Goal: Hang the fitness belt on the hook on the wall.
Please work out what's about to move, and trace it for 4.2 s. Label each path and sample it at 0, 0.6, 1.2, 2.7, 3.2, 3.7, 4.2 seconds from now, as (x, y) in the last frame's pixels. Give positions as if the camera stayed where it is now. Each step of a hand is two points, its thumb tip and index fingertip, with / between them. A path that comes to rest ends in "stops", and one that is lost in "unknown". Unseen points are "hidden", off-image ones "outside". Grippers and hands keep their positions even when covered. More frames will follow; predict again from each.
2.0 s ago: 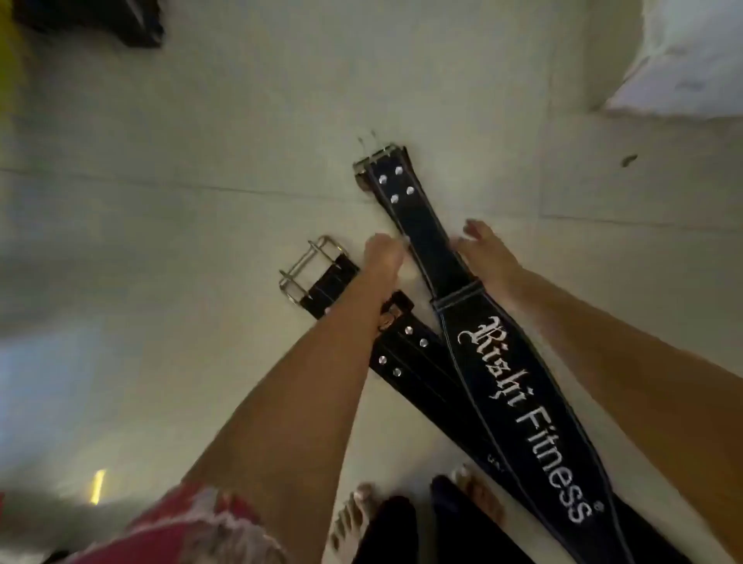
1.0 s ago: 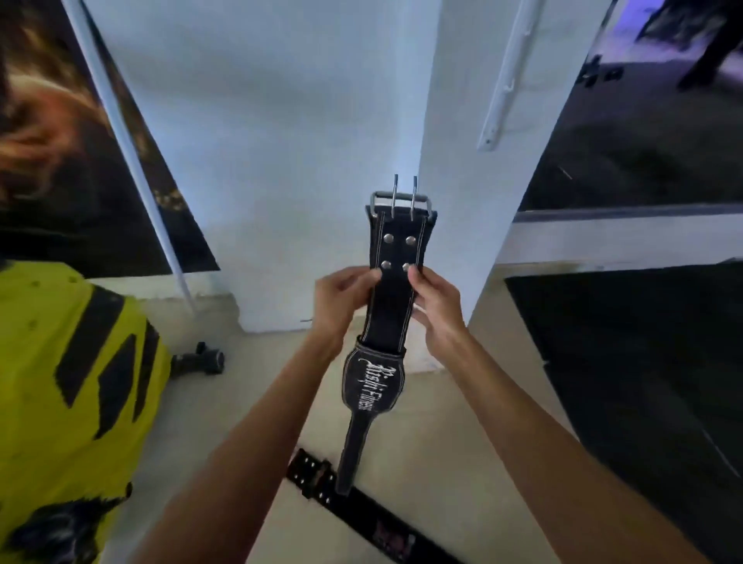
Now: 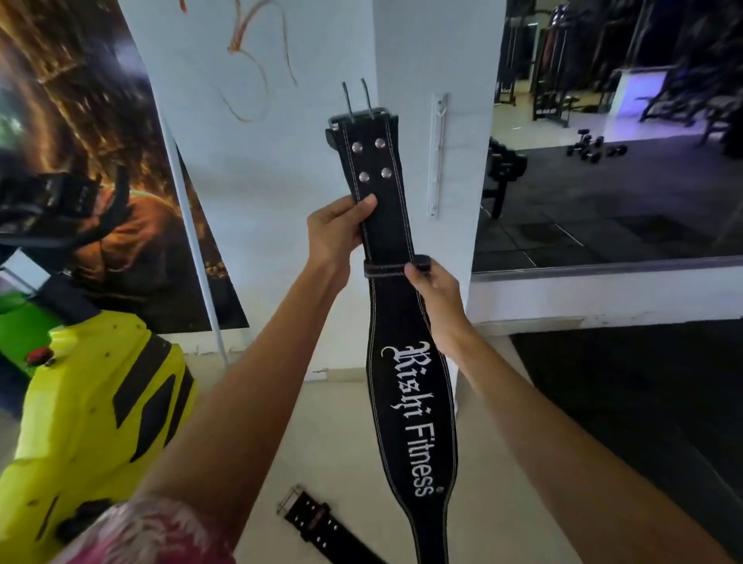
black Rishi Fitness belt with white lettering: (412, 413) (391, 369) (399, 369) (399, 340) (400, 353) (407, 342) (398, 337)
left hand: (373, 204)/(380, 204) (387, 273)/(394, 284) (391, 293)/(389, 291) (378, 239)/(382, 234) (392, 347)/(393, 340) (396, 258)/(396, 252) (385, 249)/(387, 242)
right hand: (399, 267)/(397, 267) (396, 228)/(395, 231) (403, 211)/(400, 211) (400, 282)/(402, 270) (407, 284)/(409, 275) (411, 285)/(413, 271) (413, 298)/(412, 286)

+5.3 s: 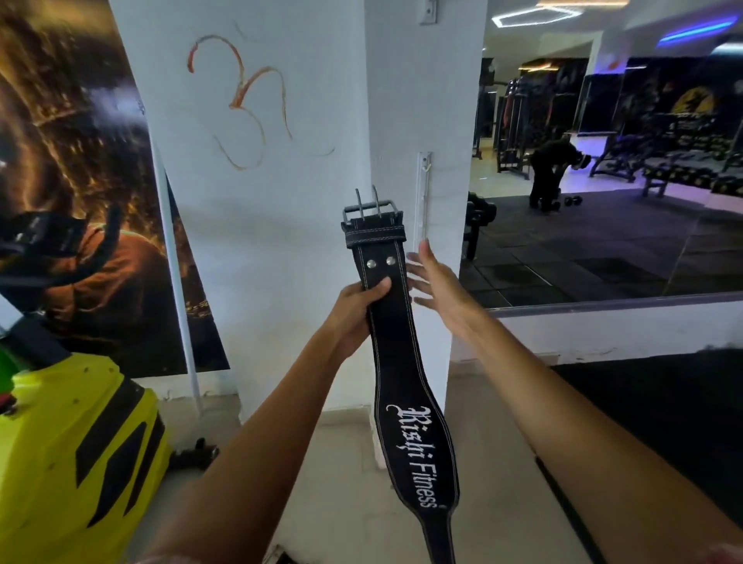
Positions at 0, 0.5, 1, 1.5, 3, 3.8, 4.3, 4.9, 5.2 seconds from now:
black Rishi Fitness belt with white lettering: (418, 454) (395, 480) (391, 472) (411, 465) (411, 480) (395, 459) (425, 306) (433, 119) (426, 90)
left hand: (391, 284)/(401, 287) (410, 316)/(412, 311) (392, 261)/(394, 258) (387, 262)/(389, 252) (378, 279)/(389, 280) (391, 240)/(398, 249) (412, 124)/(425, 140) outside outside
right hand: (416, 242)/(394, 260) (410, 262)/(404, 266) (400, 267)/(391, 263) (401, 332)/(401, 326) (410, 266)/(394, 275) (410, 230)/(397, 247) (453, 138)/(447, 152) outside outside

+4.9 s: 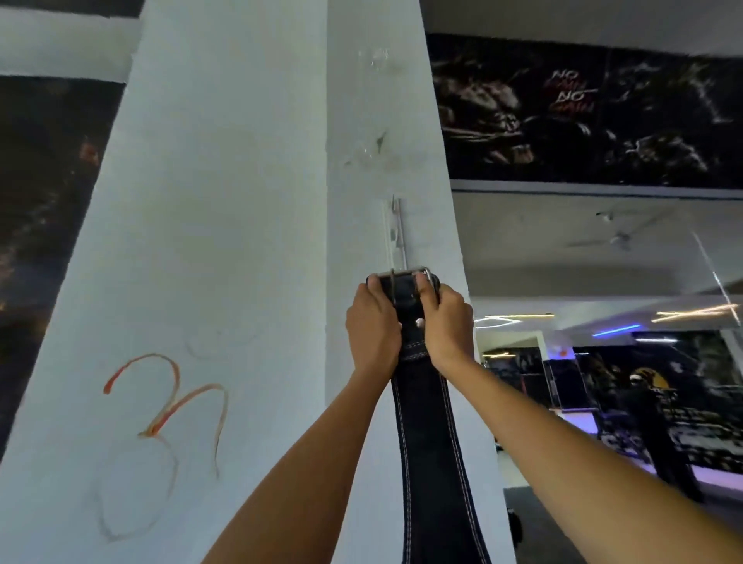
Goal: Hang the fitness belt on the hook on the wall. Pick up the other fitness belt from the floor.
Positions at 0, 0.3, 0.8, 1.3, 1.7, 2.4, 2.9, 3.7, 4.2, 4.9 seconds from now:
black Rishi Fitness belt with white lettering: (439, 500) (416, 420) (418, 398) (416, 407) (433, 417) (425, 439) (424, 562) outside stops
left hand: (368, 277)/(393, 291) (374, 253)/(388, 270) (373, 253)/(385, 284) (379, 269)/(377, 277) (401, 275)/(391, 292) (403, 282)/(399, 293) (399, 457)/(398, 429) outside unknown
right hand: (419, 269)/(413, 300) (425, 249)/(419, 284) (410, 250)/(414, 285) (420, 266)/(419, 284) (410, 282)/(408, 287) (407, 284)/(409, 294) (427, 456)/(432, 426) outside unknown

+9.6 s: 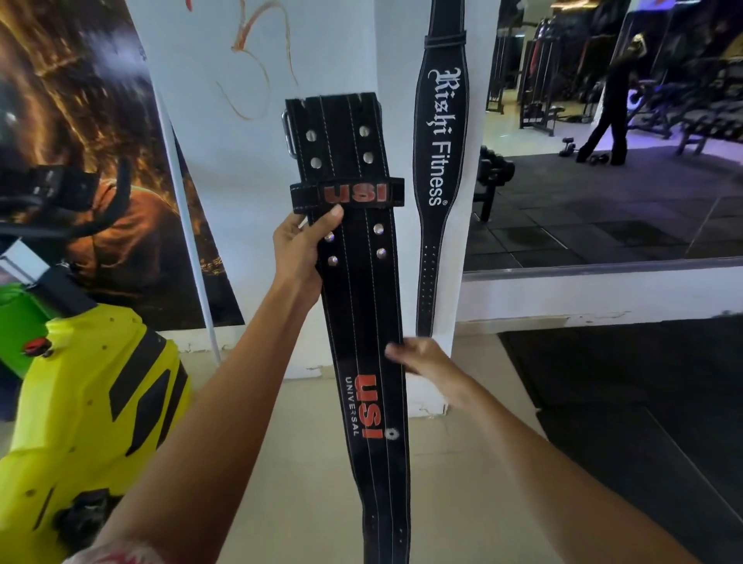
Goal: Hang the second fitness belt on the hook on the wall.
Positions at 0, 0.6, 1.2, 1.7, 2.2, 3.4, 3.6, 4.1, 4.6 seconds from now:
wide black belt with red USI logo: (371, 407) (370, 409) (380, 384) (395, 370) (390, 356) outside outside outside outside
left hand: (343, 214)/(338, 206) (321, 176)/(367, 196) (347, 156)/(363, 177) (343, 147)/(369, 186) (347, 115)/(370, 158) outside outside outside outside
right hand: (378, 347)/(379, 349) (394, 154)/(373, 196) (412, 146)/(379, 162) (426, 135)/(398, 173) (413, 156)/(411, 127) outside outside outside outside

